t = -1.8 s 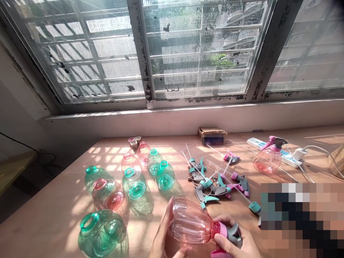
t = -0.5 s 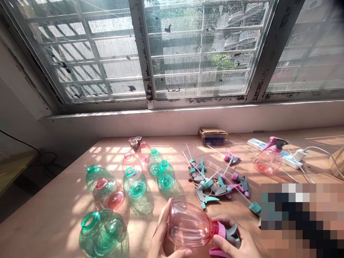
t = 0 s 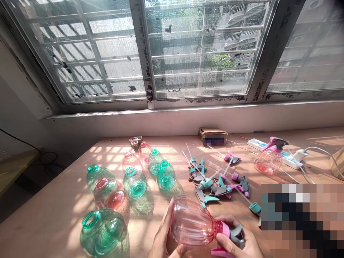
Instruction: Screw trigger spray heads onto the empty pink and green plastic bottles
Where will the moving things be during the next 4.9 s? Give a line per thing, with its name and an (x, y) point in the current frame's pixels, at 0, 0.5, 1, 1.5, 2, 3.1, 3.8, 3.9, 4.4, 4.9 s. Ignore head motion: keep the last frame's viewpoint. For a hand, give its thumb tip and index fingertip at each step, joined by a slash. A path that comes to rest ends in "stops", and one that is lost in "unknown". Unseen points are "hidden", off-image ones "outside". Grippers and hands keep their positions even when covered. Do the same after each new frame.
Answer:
pink translucent plastic bottle: (192, 224) (192, 226) (192, 224) (191, 225) (188, 222) (193, 211) (193, 210) (189, 212) (190, 212) (193, 207)
left hand: (185, 243)/(172, 203) (187, 246)/(172, 202) (188, 240)/(172, 201) (189, 242)/(173, 206) (186, 240)/(170, 202) (180, 221)/(173, 199) (188, 222)/(175, 196) (189, 217)/(174, 197) (192, 222)/(174, 199) (190, 221)/(176, 199)

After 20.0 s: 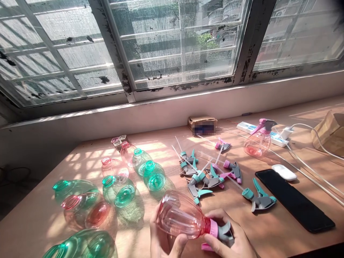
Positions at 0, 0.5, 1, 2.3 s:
left hand: (180, 231)/(161, 204) (178, 223)/(164, 200) (181, 229)/(161, 200) (183, 248)/(165, 204)

